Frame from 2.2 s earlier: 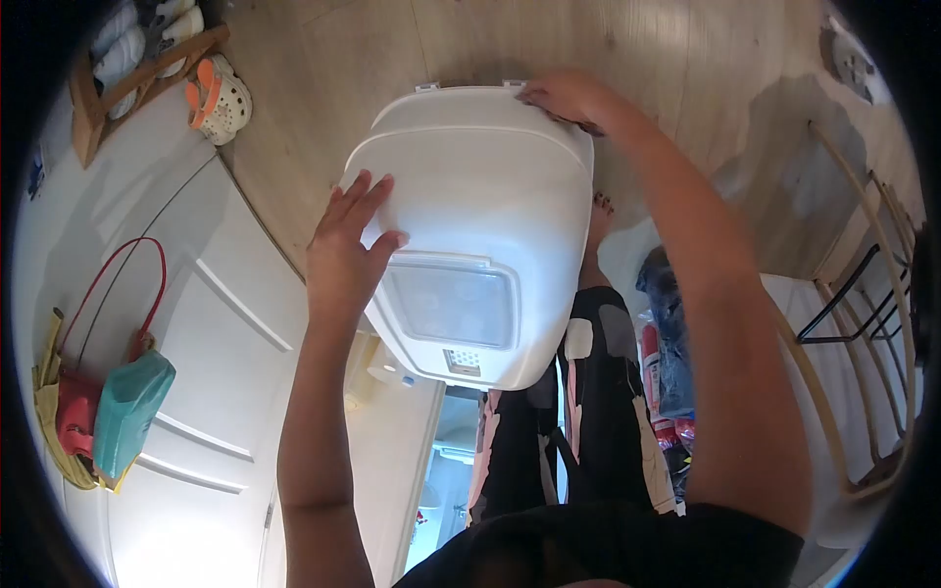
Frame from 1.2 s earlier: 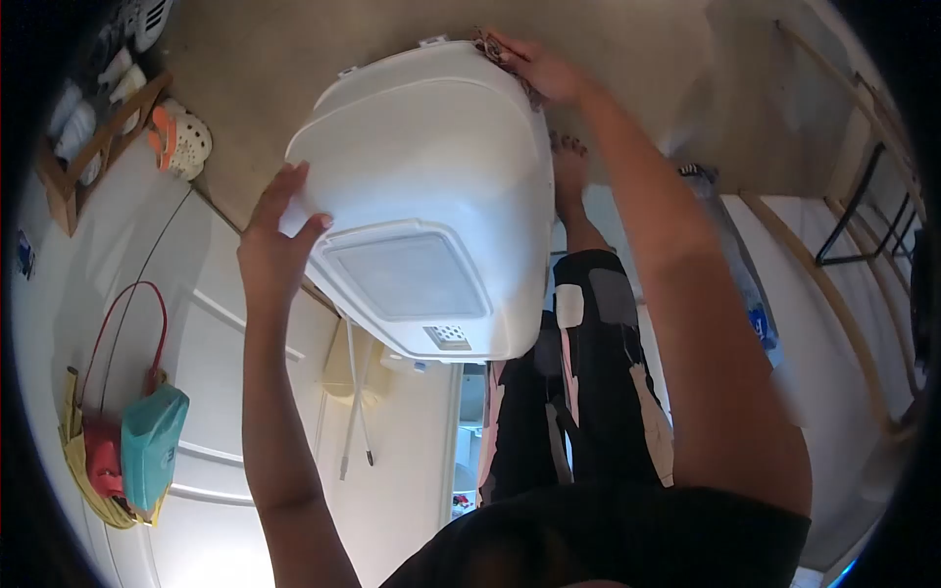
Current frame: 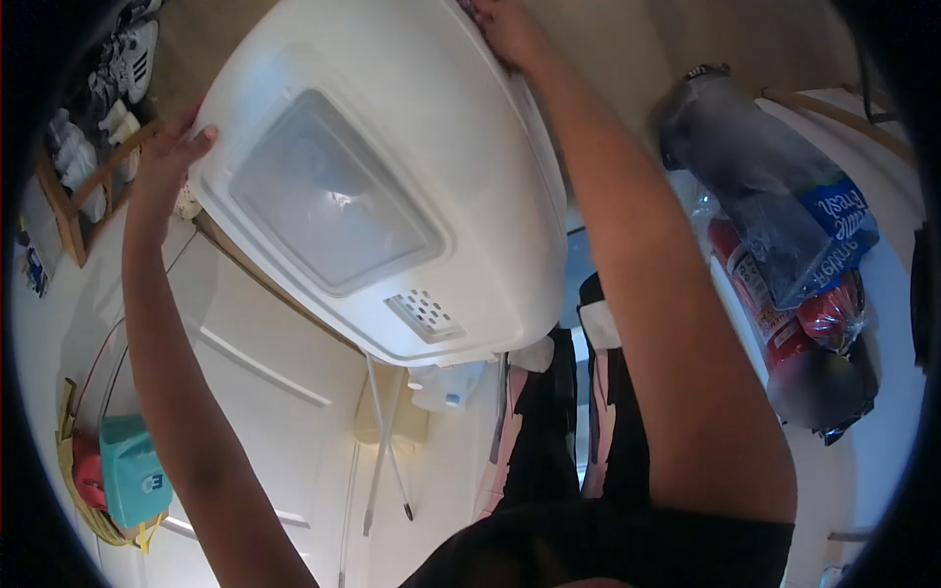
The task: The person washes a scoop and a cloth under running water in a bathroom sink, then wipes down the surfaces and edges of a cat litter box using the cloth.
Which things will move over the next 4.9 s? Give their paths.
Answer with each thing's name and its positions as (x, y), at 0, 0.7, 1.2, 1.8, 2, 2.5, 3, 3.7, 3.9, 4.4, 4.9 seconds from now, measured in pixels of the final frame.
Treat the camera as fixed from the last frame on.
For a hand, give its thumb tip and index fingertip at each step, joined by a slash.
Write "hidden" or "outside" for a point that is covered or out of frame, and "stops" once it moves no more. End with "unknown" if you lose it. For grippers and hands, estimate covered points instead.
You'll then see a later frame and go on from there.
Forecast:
orange patterned cloth: (476, 15) (511, 59) (495, 35) (509, 61) outside outside (469, 37) (541, 138) (551, 156) (544, 140) (542, 136)
left hand: (216, 123)/(210, 102) (213, 121)/(205, 102) (216, 117)/(209, 98) (213, 118)/(205, 98) (214, 117)/(208, 99) (212, 121)/(212, 98) (213, 115)/(212, 94) (417, 130)/(362, 63) (466, 106)/(403, 42) (436, 112)/(397, 49) (437, 111)/(397, 50)
right hand: (480, 23)/(468, 5) (504, 56)/(509, 49) (494, 34)/(500, 34) (504, 58)/(512, 54) outside outside (463, 66)/(459, 53) (547, 162)/(538, 139) (556, 166)/(547, 149) (551, 153)/(549, 144) (552, 141)/(551, 138)

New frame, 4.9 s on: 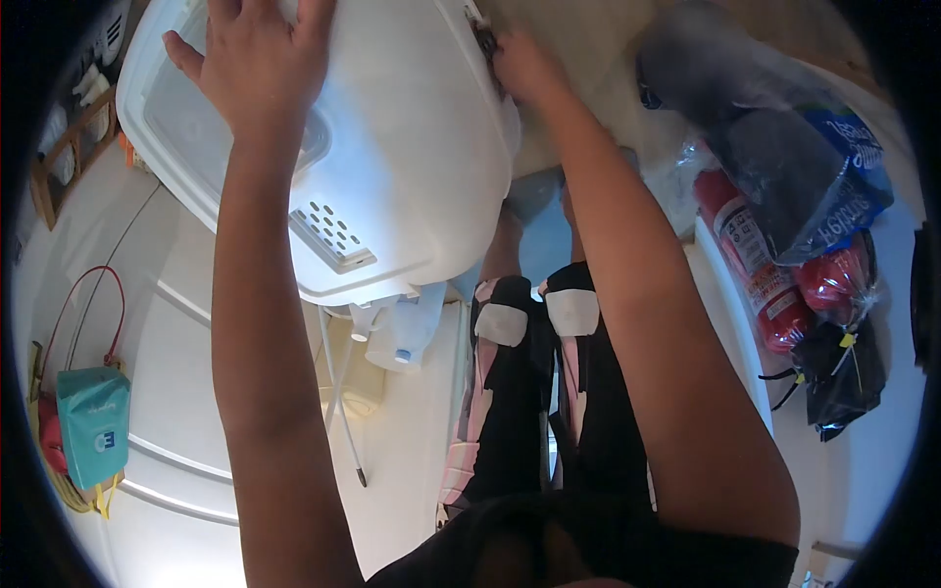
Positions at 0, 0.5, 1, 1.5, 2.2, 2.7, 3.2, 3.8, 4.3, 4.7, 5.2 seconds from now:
orange patterned cloth: (488, 47) (491, 43) (518, 162) (476, 58) (453, 272) (378, 266) (233, 254) (403, 268) (205, 12) (109, 146) (268, 281)
left hand: outside outside outside (255, 78)/(185, 56) (338, 370)/(312, 347) (350, 387)/(338, 368) (343, 399)/(333, 382) (330, 406)/(319, 389) (312, 391)/(301, 372) (303, 384)/(294, 364) (330, 392)/(316, 373)
right hand: (498, 50)/(500, 51) (483, 20)/(488, 30) (517, 154)/(530, 153) (474, 94)/(480, 83) (475, 284)/(459, 253) (404, 307)/(373, 283) (259, 273)/(232, 267) (434, 304)/(395, 275) (240, 23)/(194, 34) (114, 162)/(109, 163) (296, 294)/(274, 299)

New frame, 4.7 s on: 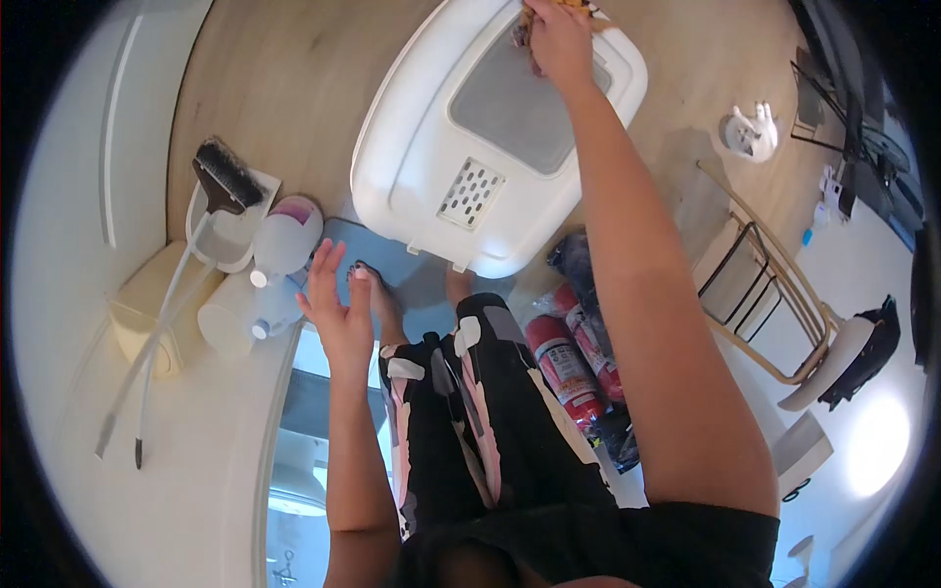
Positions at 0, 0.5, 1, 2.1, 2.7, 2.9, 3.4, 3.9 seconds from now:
orange patterned cloth: (559, 18) (414, 173) (522, 241) (351, 157) (393, 48) (341, 157) outside (358, 115)
left hand: (363, 274)/(345, 249) (363, 301)/(342, 275) (323, 339)/(307, 319) (351, 260)/(338, 240) (300, 215)/(303, 207) (278, 196)/(281, 188) (307, 169)/(313, 165) (292, 152)/(297, 149)
right hand: (534, 10)/outside (415, 202)/(390, 185) (532, 269)/(509, 251) (372, 175)/(371, 160) (380, 82)/(396, 66) (334, 187)/(337, 176) outside (361, 128)/(366, 119)

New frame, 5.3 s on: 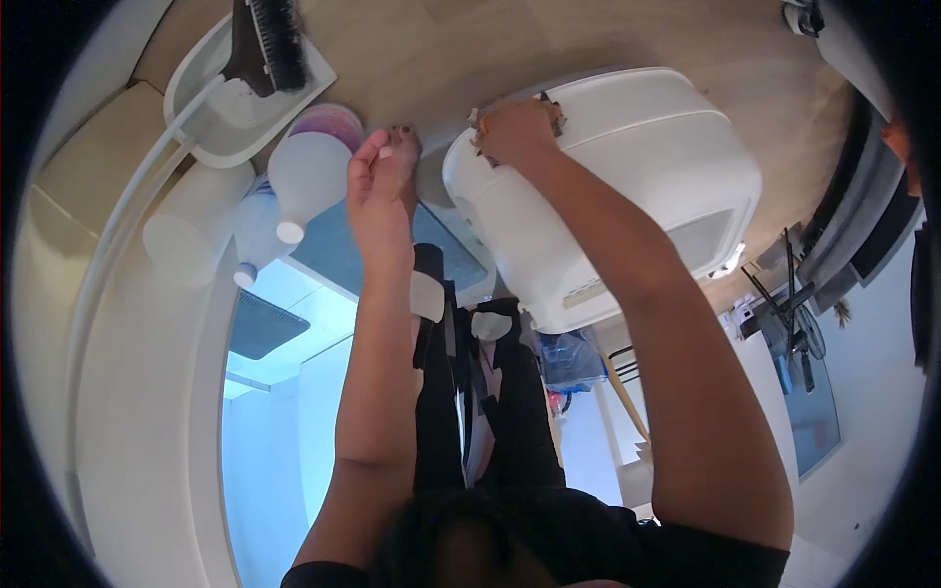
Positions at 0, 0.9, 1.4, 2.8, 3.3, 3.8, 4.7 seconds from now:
orange patterned cloth: (515, 123) (507, 131) (457, 206) (448, 147) (445, 222) (440, 214) (443, 211)
left hand: (388, 148)/(387, 132) (325, 243)/(328, 215) (347, 332)/(352, 307) (409, 284)/(411, 243) (406, 278)/(412, 234) (427, 292)/(433, 250) (443, 266)/(455, 233)
right hand: (488, 142)/(497, 119) (469, 150)/(481, 135) (433, 217)/(440, 201) (438, 151)/(455, 139) (444, 227)/(452, 215) (437, 225)/(443, 213) (444, 222)/(452, 209)

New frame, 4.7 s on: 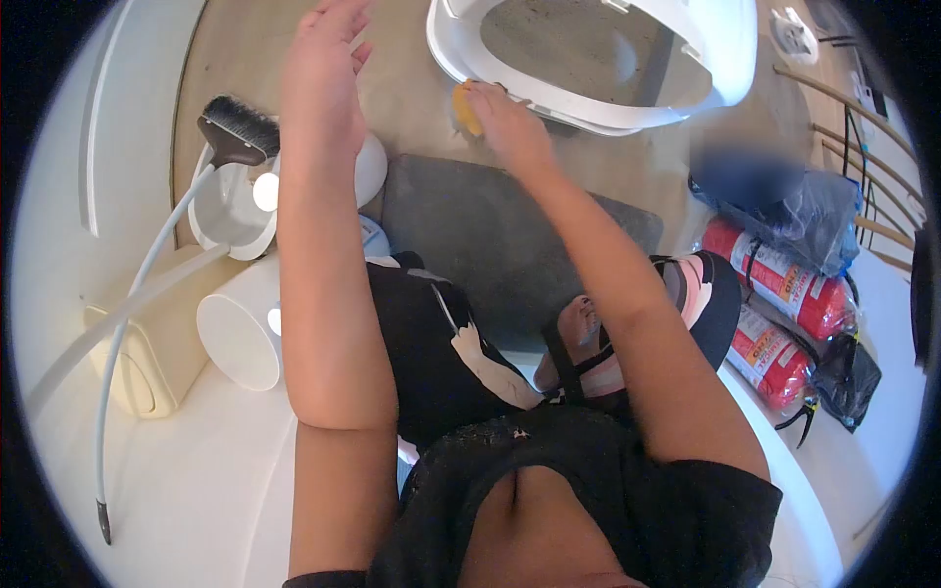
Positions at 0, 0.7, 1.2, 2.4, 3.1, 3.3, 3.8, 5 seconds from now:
orange patterned cloth: (470, 106) (592, 105) (563, 92) (661, 113) (659, 149) (667, 126) (682, 71) (585, 151)
right hand: (488, 117)/(477, 95) (560, 125)/(566, 92) (546, 115)/(547, 86) (675, 107)/(670, 102) (676, 128)/(662, 130) (680, 101)/(671, 104) (694, 48)/(685, 48) (615, 131)/(618, 133)

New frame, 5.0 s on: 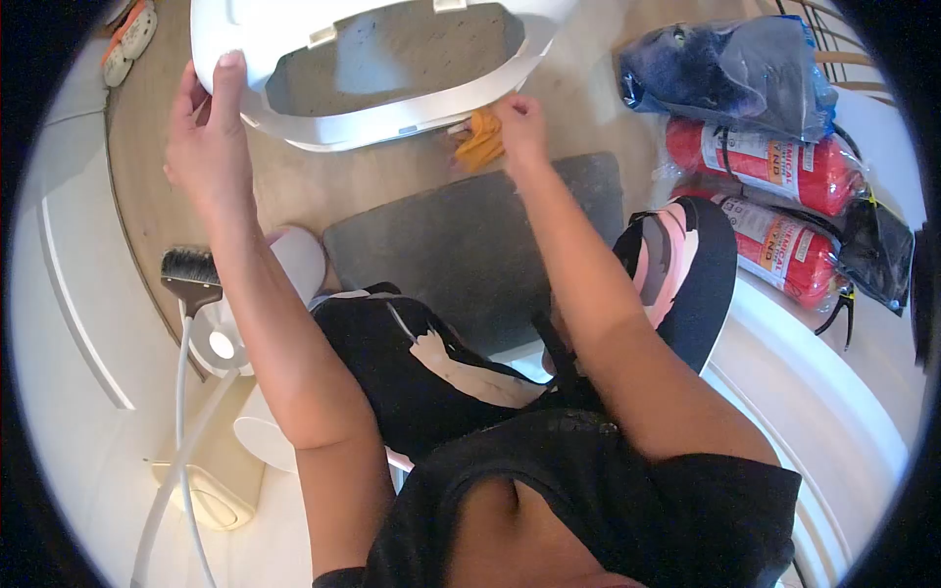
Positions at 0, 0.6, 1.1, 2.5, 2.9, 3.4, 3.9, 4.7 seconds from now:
orange patterned cloth: (476, 140) (453, 150) (496, 135) (433, 135) (514, 131) (524, 130) (444, 149) (491, 124)
left hand: (239, 55)/(198, 71) (241, 55)/(204, 66) (237, 60)/(207, 65) (229, 57)/(203, 61) (227, 65)/(205, 69) stops
right hand: (494, 103)/(501, 101) (467, 129)/(474, 120) (504, 117)/(506, 99) (440, 154)/(428, 123) (517, 129)/(504, 103) (529, 112)/(531, 91) (451, 147)/(443, 126) (503, 119)/(503, 106)

